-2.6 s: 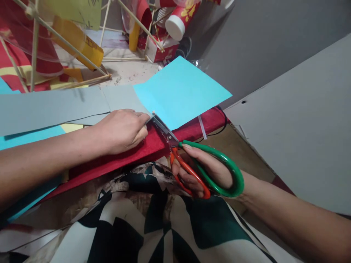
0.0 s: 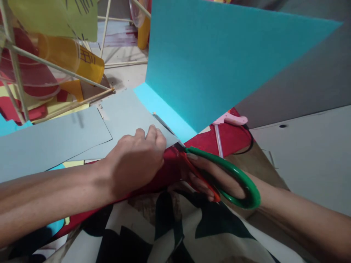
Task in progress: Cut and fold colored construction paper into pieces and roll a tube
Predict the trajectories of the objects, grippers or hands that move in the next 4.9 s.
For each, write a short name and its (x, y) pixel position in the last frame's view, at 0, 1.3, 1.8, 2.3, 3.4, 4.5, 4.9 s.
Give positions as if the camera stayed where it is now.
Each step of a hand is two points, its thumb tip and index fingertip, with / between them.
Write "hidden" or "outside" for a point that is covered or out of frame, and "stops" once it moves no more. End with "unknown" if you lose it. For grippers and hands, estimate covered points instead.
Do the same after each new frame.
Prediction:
scissors with green and orange handles: (197, 159) (202, 158) (199, 155) (201, 152) (205, 147) (213, 151) (214, 148)
large folded blue paper sheet: (219, 62) (235, 78) (224, 74) (225, 78) (220, 92) (330, 31) hidden
small gray paper rectangle: (132, 118) (135, 121) (135, 121) (142, 120) (156, 129) (153, 114) (158, 116)
left hand: (152, 150)/(156, 133) (159, 157)/(157, 145) (157, 153)/(159, 145) (169, 157)/(164, 145) (135, 120)/(132, 126) (133, 109)/(131, 100) (131, 105)/(127, 95)
right hand: (185, 150)/(200, 183) (190, 152)/(208, 188) (187, 150)/(195, 181) (187, 147)/(195, 177) (197, 138)/(213, 171) (206, 150)/(189, 168) (202, 156)/(203, 172)

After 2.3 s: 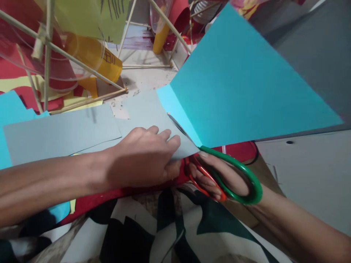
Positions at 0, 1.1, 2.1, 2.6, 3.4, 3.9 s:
scissors with green and orange handles: (208, 157) (212, 153) (221, 158) (222, 155) (210, 152) (220, 155)
large folded blue paper sheet: (241, 89) (233, 102) (336, 60) outside outside (313, 77)
small gray paper rectangle: (154, 121) (165, 131) (167, 116) (174, 118) (169, 118) (170, 121)
left hand: (177, 159)/(172, 147) (146, 120)/(143, 126) (149, 109)/(147, 100) (151, 105)/(146, 95) (148, 104)/(143, 94) (151, 109)/(148, 98)
right hand: (195, 151)/(200, 181) (206, 143)/(219, 177) (215, 155)/(195, 172) (211, 161)/(208, 177) (188, 159)/(203, 174) (217, 155)/(207, 186)

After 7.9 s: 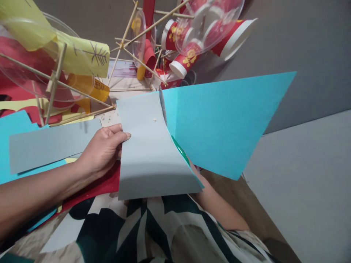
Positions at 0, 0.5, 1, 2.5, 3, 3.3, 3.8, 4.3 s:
scissors with green and orange handles: hidden hidden (171, 133) (157, 131) (200, 134) (264, 137) (247, 127) (199, 128)
large folded blue paper sheet: (225, 121) (225, 123) (177, 112) (177, 112) (177, 112) (177, 112) (177, 112) (167, 120)
small gray paper rectangle: (151, 146) (147, 143) (110, 147) (123, 149) (124, 153) stops
small blue paper rectangle: hidden hidden (128, 144) hidden (110, 172) (188, 132) (179, 119) hidden
left hand: (135, 138)/(137, 135) (134, 138)/(131, 138) (103, 139)/(99, 139) unknown

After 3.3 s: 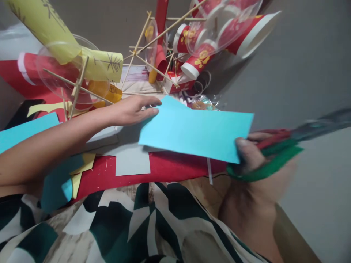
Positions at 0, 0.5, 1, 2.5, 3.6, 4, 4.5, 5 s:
scissors with green and orange handles: (285, 140) (267, 129) (211, 130) (203, 142) (190, 147) (190, 147) (204, 138) hidden
large folded blue paper sheet: (174, 104) (174, 104) (176, 121) (171, 128) (169, 129) (168, 128) (138, 143) (140, 146)
small gray paper rectangle: (133, 150) (133, 150) (133, 150) (133, 150) (99, 151) (98, 142) stops
small blue paper rectangle: (197, 133) (189, 121) hidden hidden hidden hidden hidden hidden
left hand: (156, 113)/(161, 110) (148, 137)/(151, 136) (143, 109)/(142, 111) (147, 118)/(140, 122) (128, 121)/(127, 115) (153, 124)/(149, 126) (113, 138)/(116, 135) (110, 145)/(111, 147)
right hand: (231, 140)/(241, 140) (225, 128)/(234, 129) (190, 138)/(200, 137) (187, 150)/(193, 147) (186, 156)/(186, 151) (185, 155)/(187, 153) (198, 149)/(199, 145) (177, 125)/(177, 119)

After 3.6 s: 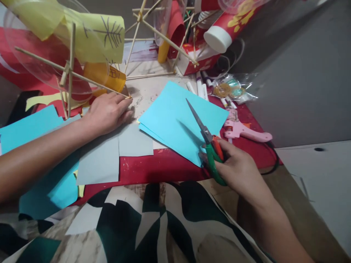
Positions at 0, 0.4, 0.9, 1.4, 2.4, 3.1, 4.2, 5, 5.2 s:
scissors with green and orange handles: (208, 142) (210, 143) (230, 133) hidden hidden (203, 129) (203, 129) hidden hidden
large folded blue paper sheet: (182, 121) (182, 120) (146, 141) (149, 146) (168, 122) (165, 122) (164, 120) (207, 89) (208, 83)
small gray paper rectangle: (101, 152) (93, 150) stops
left hand: (133, 113)/(132, 105) (163, 116)/(159, 117) (115, 137)/(119, 131) (113, 146)/(114, 148) (129, 138)/(131, 151) (130, 144)/(129, 152) (128, 145)/(126, 155) (158, 153)/(158, 153) (185, 125)/(183, 135)
right hand: (203, 154)/(203, 147) (203, 153)/(204, 150) (222, 146)/(222, 141) (194, 116)/(193, 108) (192, 142)/(194, 139) (187, 143)/(191, 143) (181, 148)/(189, 145) (207, 129)/(204, 136) (202, 130)/(198, 133)

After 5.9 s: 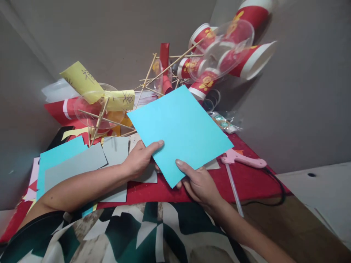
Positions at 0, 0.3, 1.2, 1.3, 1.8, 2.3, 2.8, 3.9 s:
large folded blue paper sheet: (180, 133) (174, 133) (175, 135) (174, 135) (173, 135) (174, 134) (170, 137) (175, 153)
left hand: (164, 143)/(164, 151) (159, 143)/(163, 147) (148, 134)/(155, 137) (143, 129)/(150, 135) (141, 127)/(148, 139) (138, 121)/(142, 133) (156, 137)/(157, 136) (143, 140)/(144, 132)
right hand: (175, 159)/(176, 161) (169, 162)/(173, 176) (167, 166)/(173, 172) (167, 166)/(174, 177) (167, 166)/(173, 177) (167, 169)/(173, 183) (166, 165)/(169, 174) (176, 170)/(179, 174)

